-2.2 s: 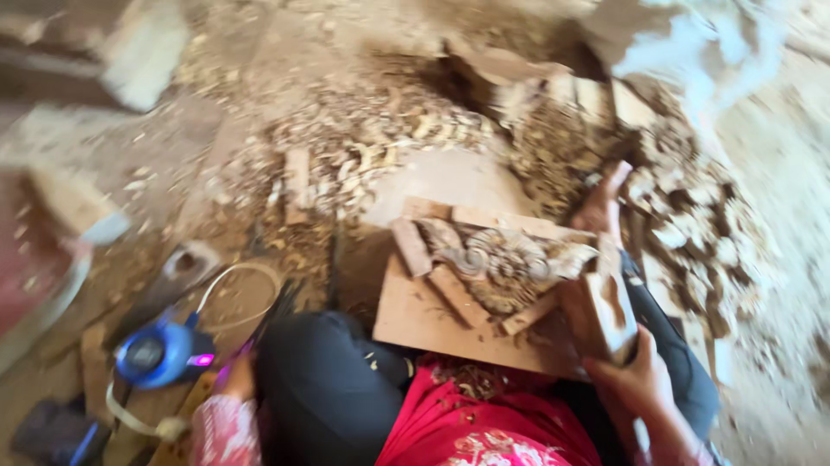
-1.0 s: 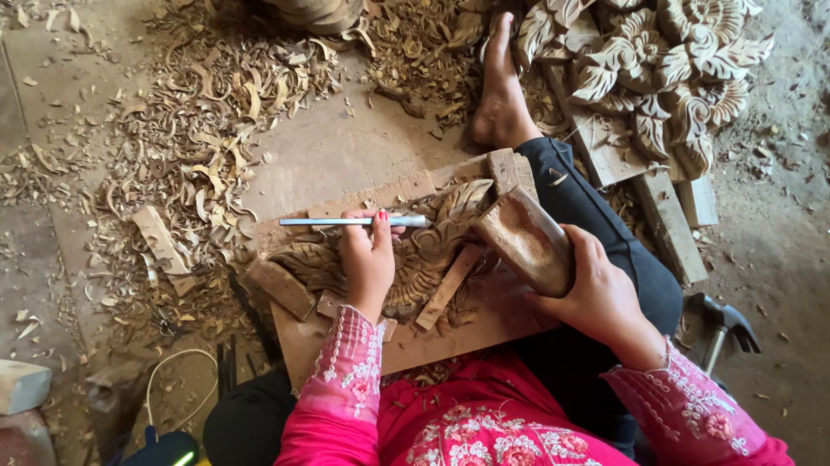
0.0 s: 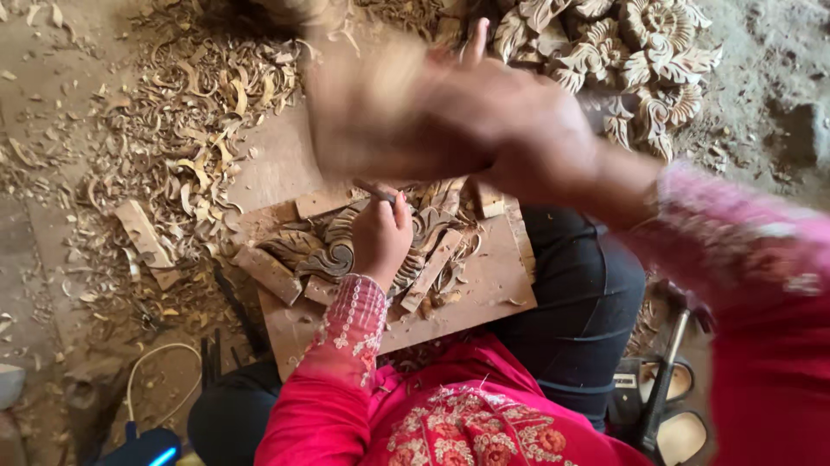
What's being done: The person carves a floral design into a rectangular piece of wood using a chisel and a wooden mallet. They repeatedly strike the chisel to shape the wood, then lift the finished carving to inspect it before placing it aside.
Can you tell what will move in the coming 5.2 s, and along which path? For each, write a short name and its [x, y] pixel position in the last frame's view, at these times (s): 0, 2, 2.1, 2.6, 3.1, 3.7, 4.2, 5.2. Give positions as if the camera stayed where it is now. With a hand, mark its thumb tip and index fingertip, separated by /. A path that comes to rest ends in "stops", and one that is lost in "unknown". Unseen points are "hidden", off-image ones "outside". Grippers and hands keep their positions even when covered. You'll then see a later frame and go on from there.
wooden mallet: [389, 114] [454, 27] [420, 55] [553, 128] [605, 93] [504, 219] [482, 159] [363, 47]
metal chisel: [385, 195] [396, 148] [405, 149] [386, 188] [444, 161] [309, 177] [322, 170] [361, 154]
left hand: [403, 196]/[397, 199] [408, 177]/[400, 169] [412, 181]/[406, 177] [394, 197]/[389, 196] [428, 187]/[423, 175] [342, 177]/[335, 180] [351, 176]/[341, 177] [383, 183]/[371, 173]
right hand: [436, 151]/[405, 90] [457, 79]/outside [468, 90]/[455, 5] [545, 209]/[605, 117] [561, 163]/[611, 96] [522, 274]/[535, 195] [502, 228]/[528, 128] [367, 85]/outside

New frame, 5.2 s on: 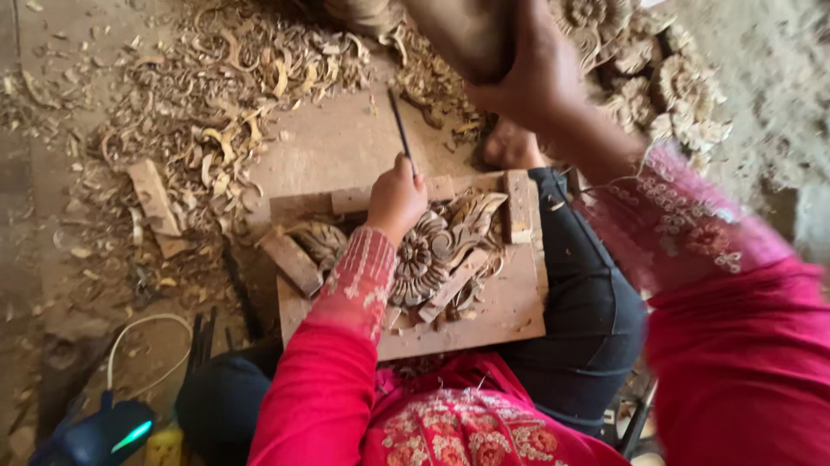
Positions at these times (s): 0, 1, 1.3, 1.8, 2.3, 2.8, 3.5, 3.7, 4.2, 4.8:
wooden mallet: [464, 36] [555, 122] [600, 148] [533, 210] [455, 39] [356, 90] [606, 97] [643, 84] [526, 191] [529, 199]
metal chisel: [405, 142] [470, 161] [358, 142] [335, 176] [360, 157] [376, 166] [406, 136] [441, 140] [333, 143] [478, 148]
left hand: [421, 174]/[410, 163] [455, 173]/[454, 159] [375, 151]/[369, 149] [369, 179]/[361, 180] [386, 172]/[376, 171] [393, 175]/[384, 171] [416, 167]/[408, 163] [426, 169]/[425, 147] [345, 162]/[345, 165] [467, 151]/[464, 163]
right hand: [454, 73]/outside [580, 167]/[640, 96] [575, 213]/[641, 148] [545, 265]/[571, 194] [428, 71]/outside [432, 103]/[369, 49] [584, 181]/[672, 92] [589, 121]/[707, 64] [539, 241]/[568, 171] [538, 253]/[572, 184]

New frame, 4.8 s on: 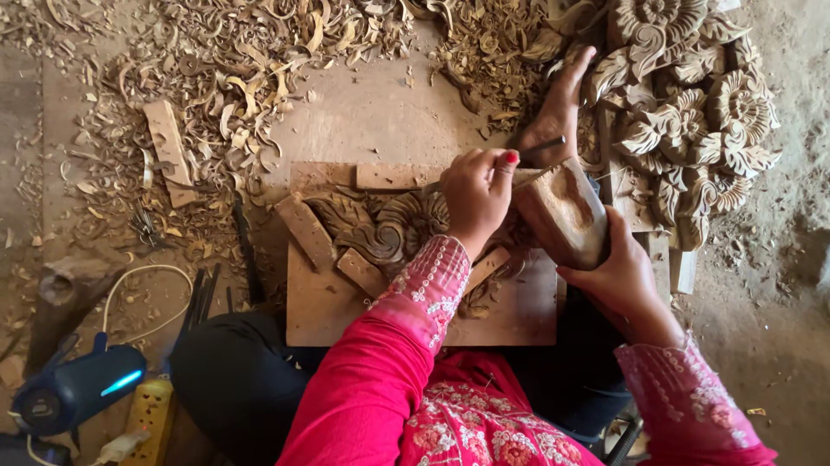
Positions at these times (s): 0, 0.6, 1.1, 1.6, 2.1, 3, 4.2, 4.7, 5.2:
wooden mallet: [562, 214] [652, 92] [605, 75] [555, 197] [559, 191] [556, 156] [625, 156] [582, 217] [702, 99]
metal chisel: [525, 153] [496, 135] [424, 156] [358, 174] [366, 156] [381, 144] [484, 167] [504, 148] [488, 133]
left hand: [514, 155]/[505, 165] [481, 136]/[481, 160] [472, 131]/[477, 149] [385, 179]/[383, 183] [384, 165]/[376, 162] [384, 137]/[383, 133] [519, 164]/[500, 174] [504, 150]/[495, 166] [472, 127]/[469, 154]
right hand: [561, 270]/[609, 206] [590, 138]/[698, 83] [576, 146]/[625, 90] [551, 251]/[601, 188] [555, 249]/[608, 184] [547, 228]/[606, 145] [594, 224]/[659, 158] [581, 274]/[636, 203] [638, 177]/[751, 124]

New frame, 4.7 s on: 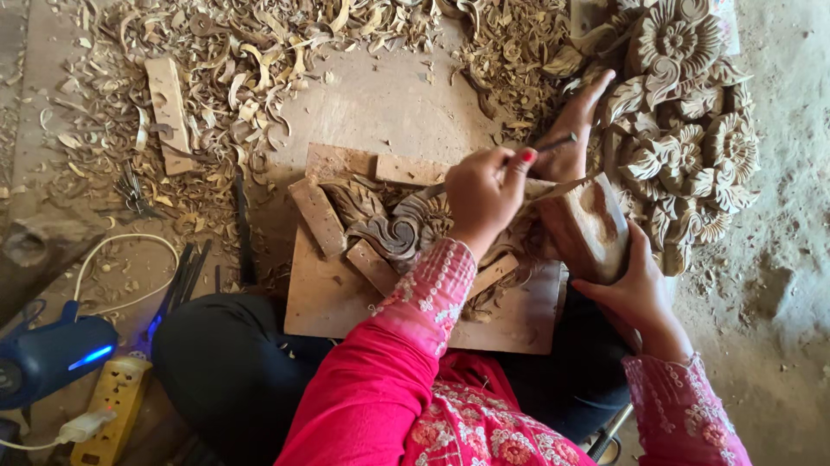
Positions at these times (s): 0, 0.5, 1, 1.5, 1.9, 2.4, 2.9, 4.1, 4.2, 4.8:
wooden mallet: [584, 229] [728, 130] [589, 93] [592, 105] [555, 204] [556, 206] [566, 169] [592, 193] [585, 191] [639, 88]
metal chisel: [532, 153] [520, 136] [507, 119] [424, 145] [363, 165] [360, 155] [375, 146] [386, 132] [390, 125] [441, 125]
left hand: [534, 155]/[517, 170] [508, 128]/[494, 154] [497, 126]/[492, 144] [399, 112]/[432, 137] [384, 172]/[376, 172] [383, 157]/[372, 157] [389, 153]/[383, 148] [403, 147]/[396, 143] [404, 137]/[399, 135] [441, 144]/[441, 141]
right hand: [579, 283]/[634, 221] [665, 194]/[762, 159] [589, 145]/[690, 61] [569, 183]/[651, 108] [543, 256]/[597, 201] [543, 257]/[600, 203] [540, 226]/[614, 169] [572, 254]/[640, 196] [566, 255]/[635, 195] [584, 163]/[697, 84]

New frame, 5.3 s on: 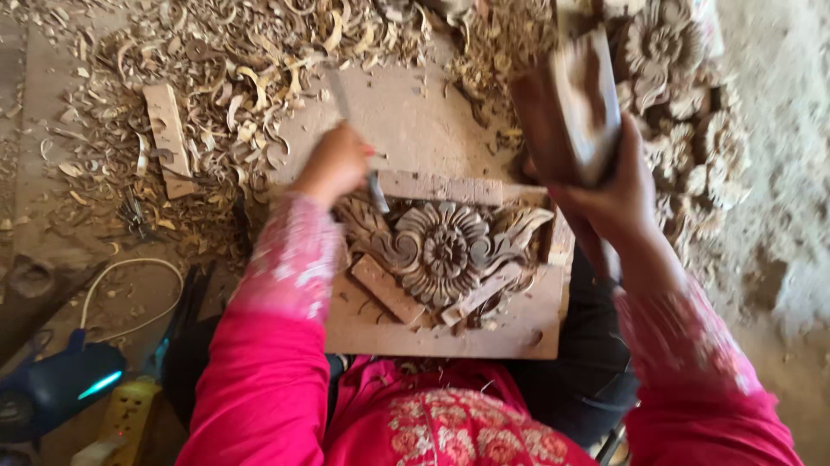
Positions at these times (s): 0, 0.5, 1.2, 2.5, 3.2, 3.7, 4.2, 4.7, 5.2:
wooden mallet: [568, 114] [553, 236] [569, 204] [548, 148] [553, 171] [368, 150] [525, 197] [528, 235] [530, 236]
metal chisel: [355, 140] [385, 141] [434, 139] [331, 172] [358, 184] [365, 183] [371, 181] [331, 160] [353, 146]
left hand: [359, 158]/[355, 138] [401, 161]/[396, 157] [432, 162]/[431, 156] [359, 180]/[350, 172] [377, 189]/[374, 188] [390, 199]/[389, 197] [394, 189]/[386, 186] [359, 159]/[353, 156] [376, 156]/[367, 151]
right hand: [548, 187]/[622, 105] [549, 293]/[600, 223] [562, 262]/[612, 204] [530, 221]/[594, 146] [537, 253]/[606, 170] [459, 164]/[391, 129] [535, 258]/[574, 177] [526, 290]/[562, 220] [529, 290]/[565, 219]

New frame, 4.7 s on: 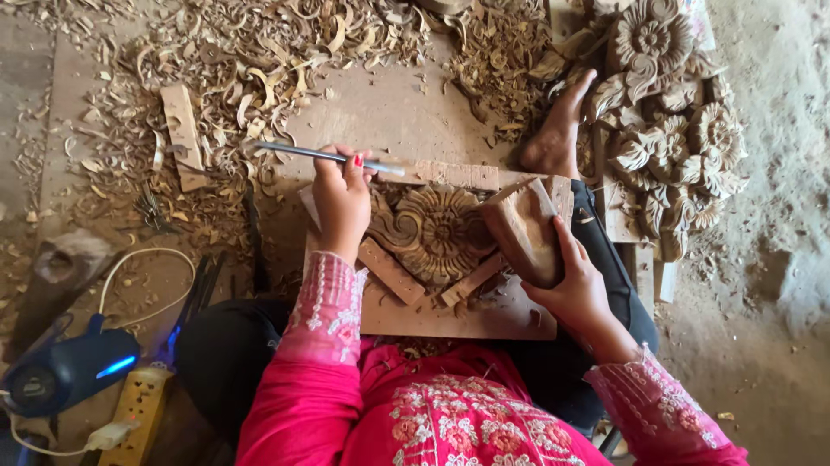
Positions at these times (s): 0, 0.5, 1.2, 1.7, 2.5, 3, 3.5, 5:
wooden mallet: [525, 230] [527, 231] [597, 45] [483, 54] [505, 237] [557, 244] [576, 225] [521, 158]
metal chisel: [331, 157] [353, 143] [412, 136] [397, 141] [449, 173] [488, 196] [480, 178] hidden
left hand: [359, 155]/[352, 153] [375, 152]/[366, 148] [412, 155]/[414, 152] [397, 159]/[398, 151] [491, 263]/[486, 261] [500, 192]/[498, 190] [478, 176]/[477, 180] [427, 174]/[434, 182]
right hand: [524, 285]/[559, 214] [527, 285]/[562, 213] [530, 88]/outside [506, 117]/[531, 21] [505, 292]/[545, 222] [542, 295]/[599, 228] [556, 288]/[622, 206] [529, 242]/[573, 124]

